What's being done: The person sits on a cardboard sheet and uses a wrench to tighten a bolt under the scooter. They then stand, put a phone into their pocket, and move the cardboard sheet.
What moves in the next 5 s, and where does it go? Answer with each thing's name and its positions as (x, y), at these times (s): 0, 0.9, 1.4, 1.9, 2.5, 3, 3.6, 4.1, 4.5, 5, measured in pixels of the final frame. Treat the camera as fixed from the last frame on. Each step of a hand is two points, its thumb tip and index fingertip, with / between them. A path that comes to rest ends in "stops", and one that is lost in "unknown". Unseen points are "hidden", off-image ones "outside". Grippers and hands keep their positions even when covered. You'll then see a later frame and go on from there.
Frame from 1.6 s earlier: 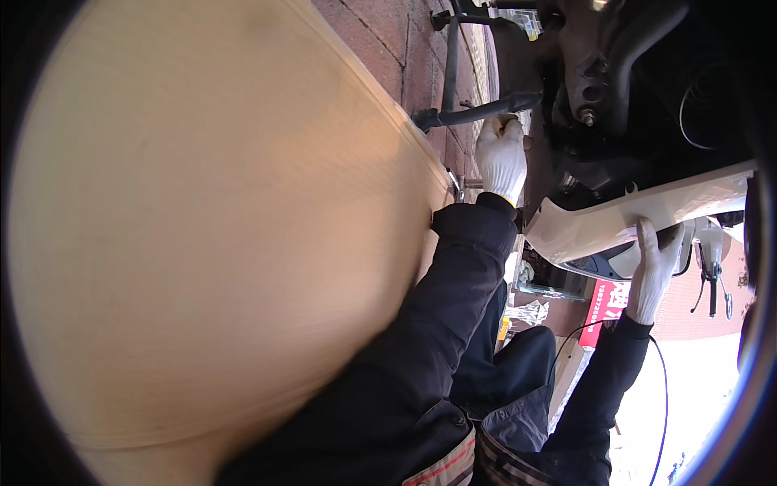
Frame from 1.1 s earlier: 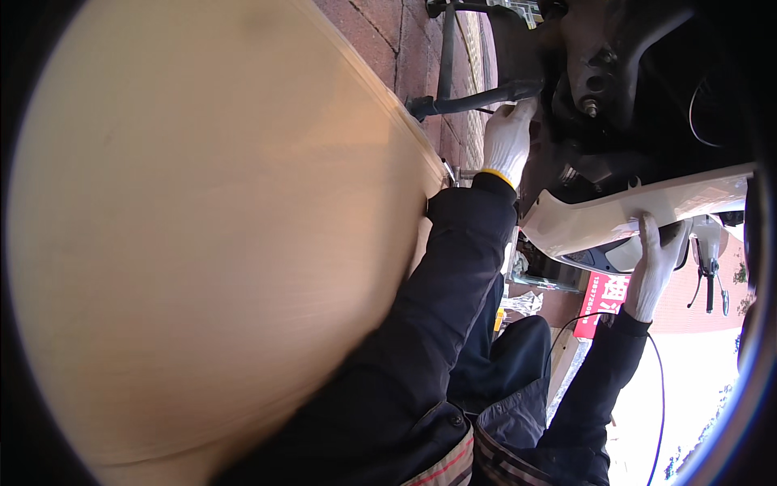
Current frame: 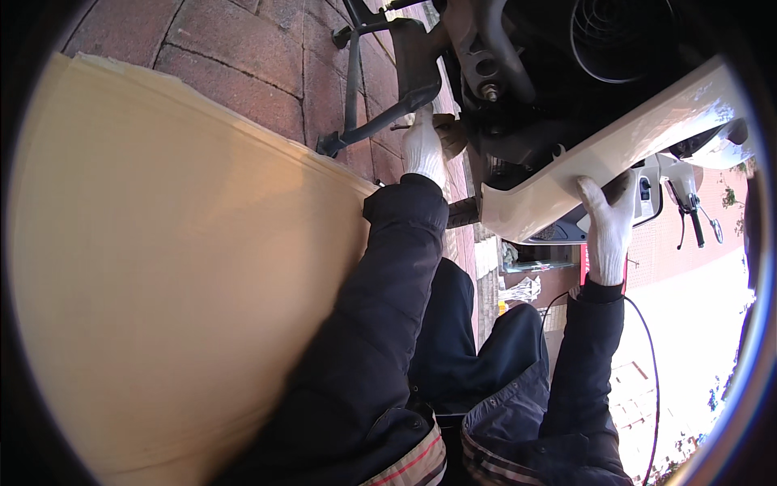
dark metal wrench: (403, 126) (358, 175) (323, 216) (242, 262) (156, 272) (137, 277) (128, 274) (136, 270) (168, 283) (143, 268)
left hand: (417, 98)/(449, 115) (377, 126)/(396, 123) (337, 237)/(312, 265) (305, 298)/(274, 342) (254, 325)/(239, 362) (221, 326)/(218, 356) (200, 312)/(210, 356) (232, 321)/(224, 354) (258, 343)/(254, 347) (225, 332)/(219, 355)
right hand: (580, 180)/(604, 159) (548, 189)/(585, 164) (560, 179)/(584, 158) (566, 177)/(587, 165) (570, 196)/(599, 155) (568, 194)/(600, 164) (568, 193)/(597, 179) (589, 186)/(606, 158) (607, 176)/(616, 155) (593, 180)/(601, 158)

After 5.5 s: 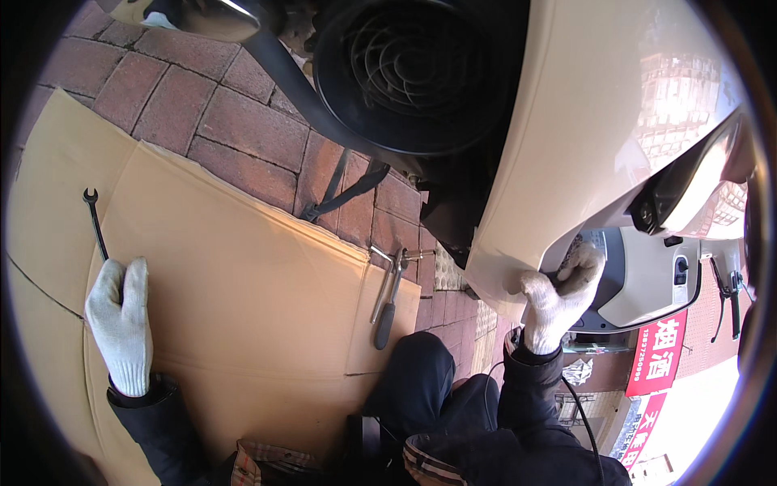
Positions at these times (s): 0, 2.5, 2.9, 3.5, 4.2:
dark metal wrench: (100, 237) hidden hidden outside outside
black box-shaped device with cable: (364, 435) (433, 460) (430, 459) (491, 472) (512, 443)
right hand: (517, 282)/(570, 262) (449, 482)/(456, 437) (450, 482)/(449, 437) (522, 470)/(498, 440) (529, 440)/(516, 416)

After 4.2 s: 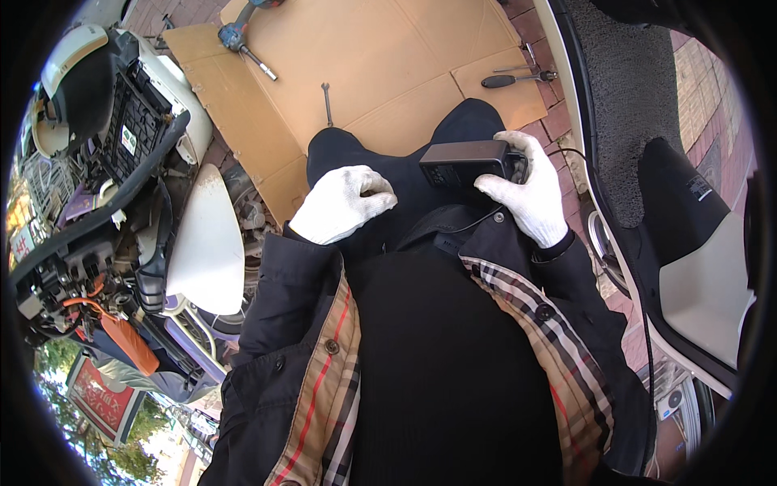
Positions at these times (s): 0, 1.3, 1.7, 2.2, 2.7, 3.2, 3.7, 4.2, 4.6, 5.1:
black box-shaped device with cable: (467, 165) (478, 307) (462, 289) (469, 292) (469, 292) (469, 292) (469, 292) hidden hidden hidden
left hand: (390, 200)/(386, 197) (465, 252)/(459, 238) (466, 248)/(458, 232) (468, 270)/(465, 254) (444, 281)/(447, 251) (485, 304)/(493, 262) (481, 299)/(491, 258) (481, 296)/(494, 264) (490, 303)/(497, 268) (413, 257)/(409, 245)
right hand: (479, 183)/(499, 138) (493, 322)/(496, 311) (461, 297)/(456, 278) (552, 285)/(561, 263) (502, 292)/(510, 274) (522, 291)/(522, 281) (513, 305)/(525, 293) (507, 295)/(523, 284) (516, 301)/(531, 287) (485, 280)/(484, 267)

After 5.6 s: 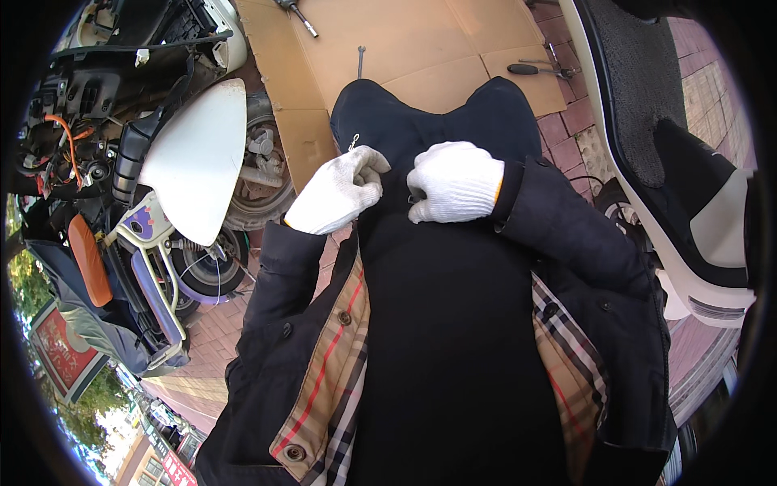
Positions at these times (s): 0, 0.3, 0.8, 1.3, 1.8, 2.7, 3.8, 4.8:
left hand: (377, 191)/(380, 173) (416, 222)/(408, 207) (381, 187)/(379, 178) (401, 200)/(398, 191) (431, 217)/(426, 197) (429, 245)/(425, 234) (462, 244)/(459, 232) (487, 228)/(482, 213)
right hand: (420, 213)/(432, 197) (427, 209)/(422, 201) (414, 204)/(411, 199) (425, 205)/(417, 200) (440, 214)/(450, 207) (503, 247)/(513, 240) (542, 257)/(545, 261) (561, 255)/(564, 267)

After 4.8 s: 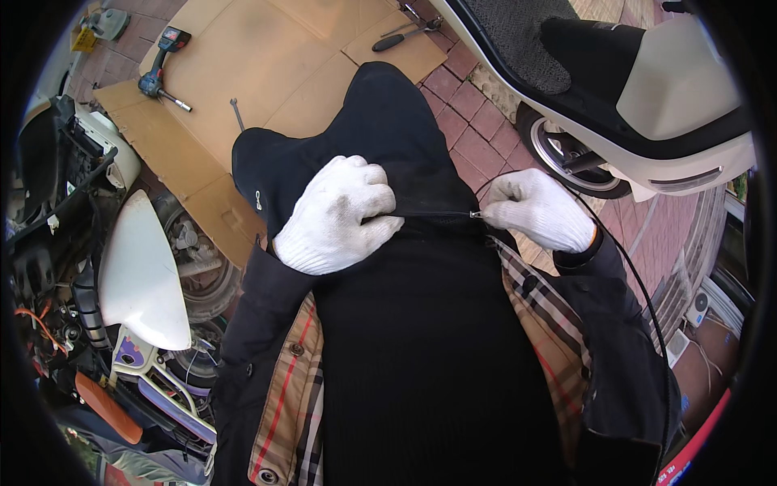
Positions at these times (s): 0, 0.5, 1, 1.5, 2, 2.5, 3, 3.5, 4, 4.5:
dark metal wrench: (238, 115) (238, 115) (238, 115) (238, 115) (236, 141) (241, 144) (239, 128) (233, 129) (230, 118) (249, 41)
left hand: (396, 227)/(382, 217) (355, 181)/(348, 173) (258, 130)/(266, 128) (228, 119)/(227, 129) (241, 142)/(233, 148) (248, 150)/(238, 152) (247, 131)/(242, 139) (239, 132)/(234, 137) (224, 113)/(229, 110) (258, 42)/(254, 46)
right hand: (485, 214)/(496, 222) (479, 130)/(478, 127) outside outside outside outside outside outside outside outside

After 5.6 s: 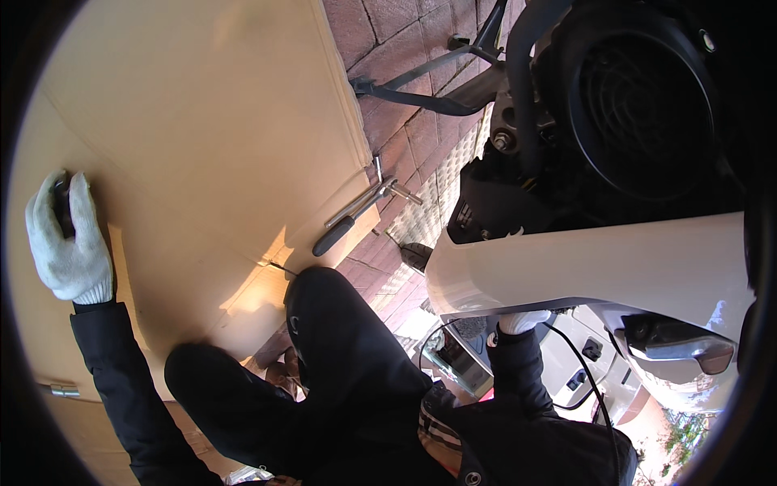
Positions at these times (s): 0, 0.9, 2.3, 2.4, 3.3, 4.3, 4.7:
dark metal wrench: (63, 204) (72, 189) hidden hidden hidden hidden hidden
left hand: (73, 180)/(59, 173) (85, 161)/(64, 167) (469, 138)/(478, 140) (472, 151)/(479, 155) (503, 161)/(494, 169) (509, 180)/(501, 186) (523, 191)/(513, 213)

